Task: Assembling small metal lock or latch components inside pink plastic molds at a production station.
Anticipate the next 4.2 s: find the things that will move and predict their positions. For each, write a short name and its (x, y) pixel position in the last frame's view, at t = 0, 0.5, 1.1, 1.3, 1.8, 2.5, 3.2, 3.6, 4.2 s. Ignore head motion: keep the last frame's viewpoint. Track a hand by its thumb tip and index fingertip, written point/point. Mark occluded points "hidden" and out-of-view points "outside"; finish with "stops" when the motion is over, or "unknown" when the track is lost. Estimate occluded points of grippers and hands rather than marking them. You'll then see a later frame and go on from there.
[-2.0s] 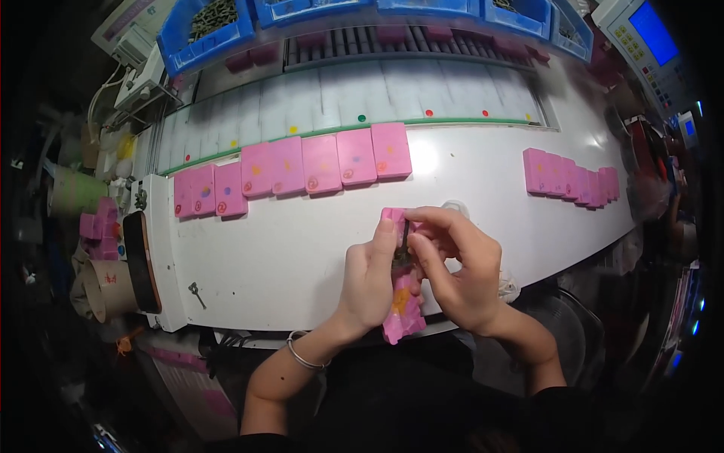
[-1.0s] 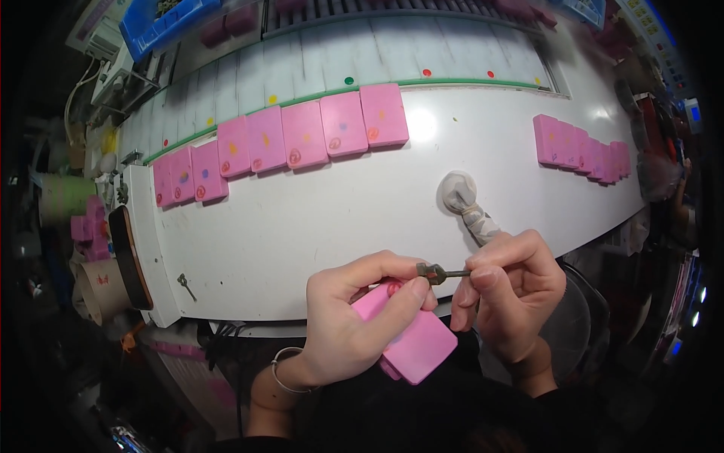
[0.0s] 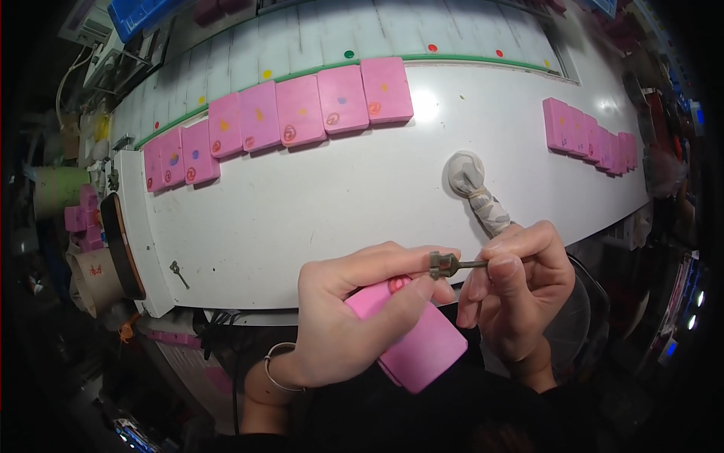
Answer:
pink rubber mold: (411, 337) (410, 334) (392, 343) (388, 344) (375, 345) (371, 311) (303, 253) (294, 228) (393, 225)
dark key-shaped part: (451, 265) (452, 270) (441, 283) (438, 281) (424, 282) (380, 268) (283, 203) hidden hidden
tied white cloth powder bag: (477, 195) (477, 195) (477, 195) (477, 195) (477, 195) (477, 195) (477, 195) (477, 195) (460, 175)
left hand: (424, 286)/(442, 256) (427, 287)/(447, 252) (400, 289)/(428, 258) (398, 291)/(425, 258) (390, 297)/(416, 262) (389, 276)/(386, 264) (302, 207)/(299, 185) (219, 183)/(282, 162) (370, 160)/(423, 200)
right hand: (497, 258)/(496, 253) (495, 265)/(492, 254) (475, 284)/(479, 272) (474, 283)/(477, 272) (460, 282)/(463, 272) (420, 270)/(420, 264) (292, 186)/(300, 182) (246, 206)/(234, 211) (491, 239)/(477, 185)

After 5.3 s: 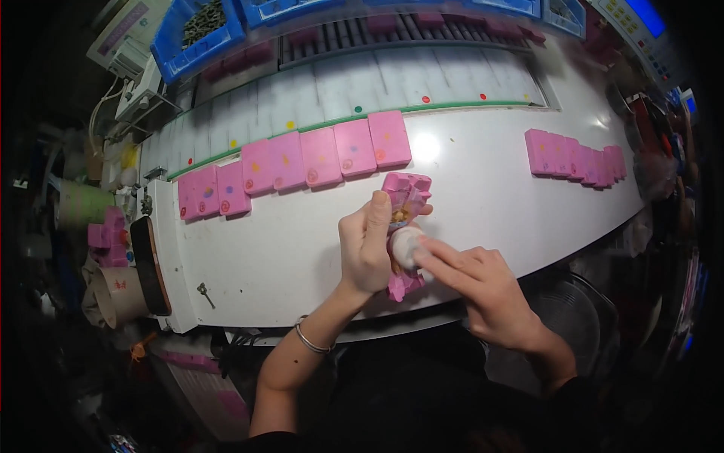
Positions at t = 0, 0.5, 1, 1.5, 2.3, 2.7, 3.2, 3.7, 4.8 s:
pink rubber mold: (405, 221) (414, 218) (299, 238) (195, 202) (159, 119) (157, 121) (124, 156) hidden hidden
pink rubber mold: (389, 138) (389, 138) (389, 138) (389, 138) (397, 141) (405, 146) (398, 232) (387, 281) (407, 366)
dark key-shaped part: hidden hidden hidden hidden hidden hidden hidden (376, 248) (434, 322)
tied white cloth powder bag: (414, 251) (452, 218) (470, 235) (485, 250) stops
left hand: (379, 190)/(417, 199) (363, 197)/(412, 189) (396, 223)/(409, 181) (302, 225)/(348, 165) (183, 121)/(177, 124) (179, 122)/(167, 124) (384, 204)/(421, 212) (339, 231)/(399, 235) (422, 342)/(424, 325)
right hand: (470, 301)/(425, 257) (433, 271)/(441, 198) (406, 243)/(407, 216) (341, 239)/(353, 197) (406, 177)/(389, 121) (409, 172)/(398, 110) (399, 268)/(414, 186) (399, 343)/(397, 335) (458, 323)/(459, 316)

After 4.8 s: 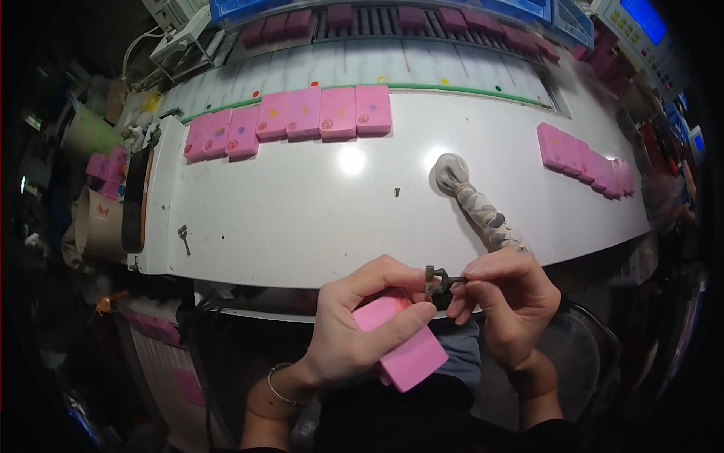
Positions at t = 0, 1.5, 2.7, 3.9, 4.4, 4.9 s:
pink rubber mold: (402, 343) (322, 279) (400, 212) (408, 166) (403, 167) (184, 65)
dark key-shaped part: (441, 281) outside hidden hidden hidden hidden
tied white cloth powder bag: (477, 206) (477, 206) (418, 181) (455, 172) (492, 186) (492, 186)
left hand: (424, 308)/(429, 287) (332, 216)/(347, 213) (370, 167)/(413, 195) (366, 160)/(410, 166) (425, 183)/(426, 161) (199, 75)/(196, 78)
right hand: (471, 285)/(473, 272) outside (450, 242)/(424, 201) (481, 238)/(458, 176) (429, 204)/(430, 171) (418, 185)/(413, 142)

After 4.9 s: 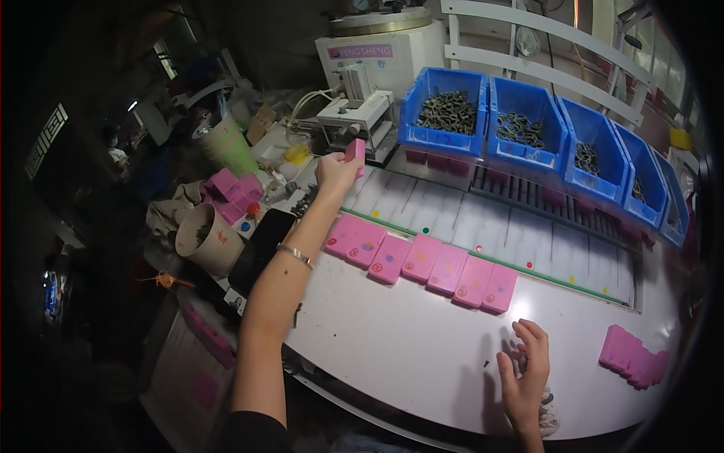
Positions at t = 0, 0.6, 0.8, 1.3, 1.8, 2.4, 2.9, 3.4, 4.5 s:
pink rubber mold: (355, 154) (357, 176) (357, 176) (357, 176) (357, 176) (357, 176) (357, 176) hidden hidden
pink rubber mold: (499, 289) (502, 281) (510, 293) (513, 346) (496, 378) (474, 399) (474, 411) (476, 412) (478, 402)
dark key-shaped part: hidden hidden hidden (500, 332) (497, 368) (508, 389) (507, 394) (508, 395) (500, 404)
left hand: (361, 163)/(356, 162) (430, 206)/(428, 192) (511, 292)/(499, 274) (498, 300)/(514, 328) (500, 334)/(502, 375) (484, 385)/(492, 382) (486, 401)/(491, 397) (488, 403)/(493, 398) (487, 395)/(496, 388)
right hand: (505, 358)/(518, 325) (496, 308)/(522, 260) (497, 318)/(531, 262) (484, 388)/(528, 357) (513, 356)/(524, 346) (527, 390)/(528, 384) (522, 396)/(525, 388) (524, 397)/(525, 389) (516, 404)/(512, 398)

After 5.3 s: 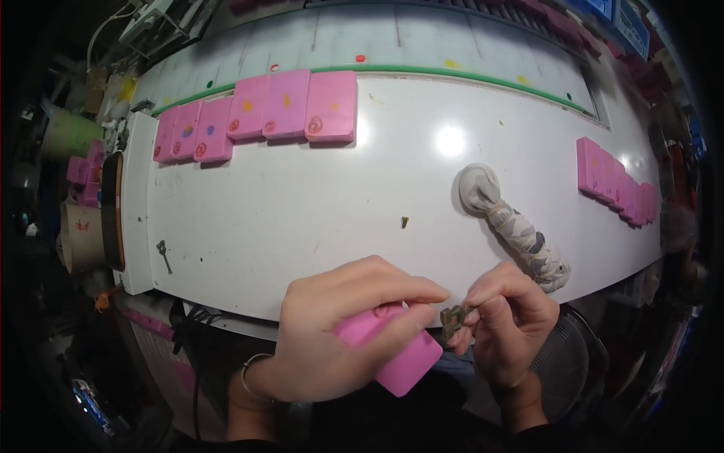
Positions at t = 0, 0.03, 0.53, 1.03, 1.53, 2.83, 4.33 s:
pink rubber mold: (393, 348) (393, 347) (398, 343) (394, 351) (386, 354) (361, 368) (375, 363)
dark key-shaped part: (455, 318) (455, 318) (453, 322) (454, 323) (451, 321) (398, 291) hidden
tied white cloth powder bag: (509, 224) (509, 224) (509, 224) (509, 224) (509, 224) (509, 224) (432, 235)
left hand: (423, 315)/(435, 299) (420, 313)/(434, 295) (422, 316)/(434, 303) (424, 314)/(430, 310) (411, 320)/(424, 310) (404, 297)/(405, 287) (365, 184)/(431, 226)
right hand: (485, 300)/(470, 296) (485, 300)/(470, 296) (488, 301)/(473, 297) (491, 303)/(474, 299) (487, 305)/(469, 304) (435, 310)/(438, 333) (473, 294)/(432, 263)

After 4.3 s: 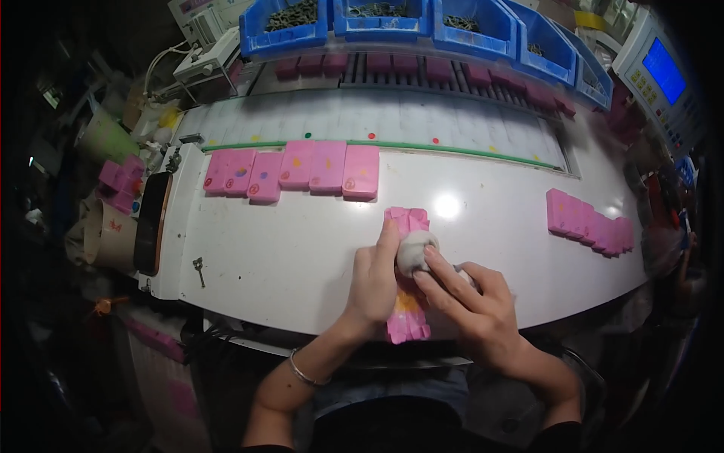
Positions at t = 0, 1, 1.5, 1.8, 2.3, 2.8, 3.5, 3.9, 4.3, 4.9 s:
pink rubber mold: (406, 277) (401, 262) (424, 256) (306, 197) (216, 101) (203, 96) (203, 96) (203, 96) hidden hidden
pink rubber mold: (361, 171) (361, 171) (361, 171) (361, 171) (361, 171) (377, 194) (420, 276) (416, 285) (406, 328) (417, 332)
dark key-shaped part: hidden hidden hidden hidden hidden hidden (423, 244) (428, 270) (447, 280) (452, 289)
tied white cloth powder bag: (428, 260) (443, 269) (489, 287) stops
left hand: (383, 224)/(427, 257) (391, 228)/(419, 232) (430, 282)/(436, 230) (330, 171)/(370, 174) (229, 108)/(211, 106) (378, 195)/(369, 183) (405, 213)/(443, 259) (406, 224)/(439, 272) (422, 297)/(430, 278) (429, 305)/(440, 292)
right hand: (459, 303)/(428, 274) (475, 326)/(443, 277) (426, 290)/(429, 258) (394, 241)/(407, 193) (369, 219)/(373, 163) (372, 223)/(385, 139) (441, 258)/(448, 229) (446, 250)/(453, 244) (468, 283)/(471, 277) (469, 284)/(470, 279)

